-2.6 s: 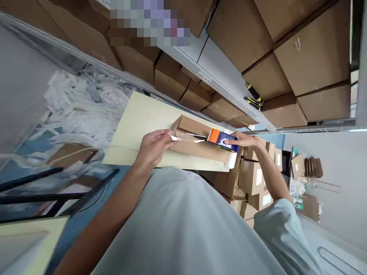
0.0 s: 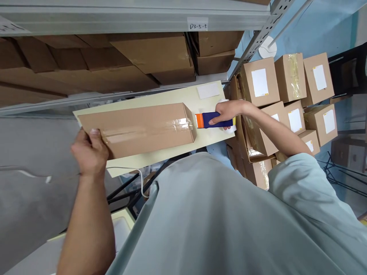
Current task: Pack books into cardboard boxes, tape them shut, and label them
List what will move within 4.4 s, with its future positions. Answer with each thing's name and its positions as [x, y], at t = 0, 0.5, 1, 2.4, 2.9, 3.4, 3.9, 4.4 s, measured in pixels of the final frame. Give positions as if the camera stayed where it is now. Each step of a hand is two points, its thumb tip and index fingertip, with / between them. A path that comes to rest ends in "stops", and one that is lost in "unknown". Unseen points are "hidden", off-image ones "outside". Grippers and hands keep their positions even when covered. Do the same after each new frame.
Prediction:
brown cardboard box with white label: [140, 131] [142, 129] [123, 146] [152, 125] [130, 123] [146, 126] [116, 146] [128, 132]
orange and blue tape dispenser: [213, 120] [207, 120] outside outside outside outside outside [26, 51]
left hand: [95, 133]/[100, 130] [96, 131]/[90, 126] [66, 48]/outside [90, 133]/[93, 126] [67, 161]/[67, 150] [104, 162]/[80, 151] outside [122, 175]/[112, 164]
right hand: [208, 123]/[218, 121] [204, 125]/[210, 125] [49, 8]/outside [177, 122]/[185, 115] [158, 142]/[169, 134] [168, 143]/[173, 135] outside [48, 89]/[51, 70]

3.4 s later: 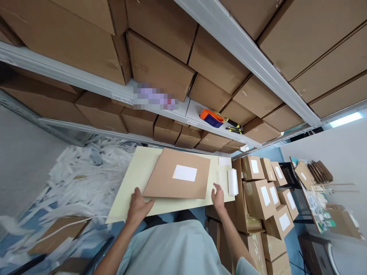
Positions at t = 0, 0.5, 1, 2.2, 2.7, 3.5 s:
brown cardboard box with white label: [180, 175] [181, 181] [180, 175] [172, 168] stops
orange and blue tape dispenser: [212, 118] [208, 118] [217, 141] [231, 197] [223, 209] [227, 191]
left hand: [150, 195]/[141, 180] [187, 168]/[177, 147] [203, 196]/[198, 188] [238, 202]/[233, 195] [216, 211]/[216, 210] [186, 212]/[185, 212]
right hand: [211, 187]/[210, 184] [212, 125]/[213, 118] [216, 150]/[212, 145] [236, 206]/[235, 202] [227, 214]/[226, 209] [229, 196]/[231, 192]

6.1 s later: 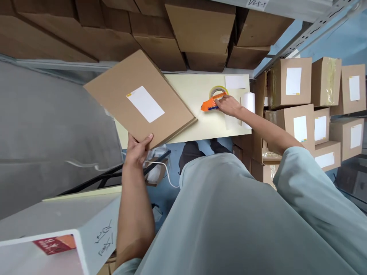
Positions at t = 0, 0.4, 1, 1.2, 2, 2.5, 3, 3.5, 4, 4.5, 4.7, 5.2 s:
brown cardboard box with white label: [142, 101] [136, 105] [127, 112] [134, 121] [143, 115] [137, 116] [138, 119] [143, 116] [147, 120] [143, 107] [145, 102] [154, 105]
orange and blue tape dispenser: [214, 101] [199, 114] [195, 134] [186, 149] [206, 121] [208, 124] [194, 143] [217, 124] [207, 130] [200, 138] [200, 137] [213, 120]
right hand: [218, 108]/[217, 102] [205, 118]/[204, 117] [201, 137]/[195, 134] [192, 150]/[187, 149] [211, 126]/[209, 123] [212, 132]/[210, 128] [202, 144]/[195, 143] [222, 128]/[220, 126] [213, 133]/[209, 132] [207, 141]/[202, 138] [209, 141]/[204, 137] [219, 125]/[215, 122]

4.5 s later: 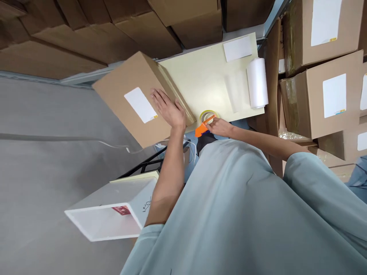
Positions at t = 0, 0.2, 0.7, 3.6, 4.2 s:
brown cardboard box with white label: [143, 99] [143, 94] [151, 96] [95, 133] [138, 116]
orange and blue tape dispenser: [205, 125] [204, 123] [215, 103] hidden outside
left hand: [176, 97]/[162, 91] [179, 98]/[166, 87] [183, 112]/[174, 97] unknown
right hand: [212, 126]/[207, 124] [214, 126]/[209, 123] [222, 107]/[217, 104] unknown

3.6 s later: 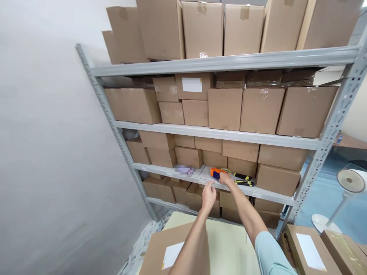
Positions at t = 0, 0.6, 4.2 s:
brown cardboard box with white label: [174, 251] [191, 253] [209, 234]
left hand: [212, 188]/[216, 182] [196, 250]/[197, 240] [259, 242]/[255, 239]

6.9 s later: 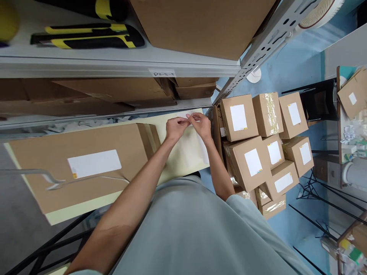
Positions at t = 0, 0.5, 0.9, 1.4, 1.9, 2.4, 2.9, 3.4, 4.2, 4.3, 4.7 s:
white shipping label: [190, 116] [203, 119] [203, 117] [204, 117] [198, 126] [39, 231] outside hidden hidden hidden outside
left hand: [189, 121]/[188, 121] [190, 123]/[191, 114] [196, 125]/[199, 113] [195, 123]/[198, 114] unknown
right hand: [189, 115]/[190, 115] [209, 115]/[207, 116] [211, 113]/[210, 116] [212, 114]/[211, 117] [212, 126]/[210, 130] [44, 243]/[94, 214] outside unknown

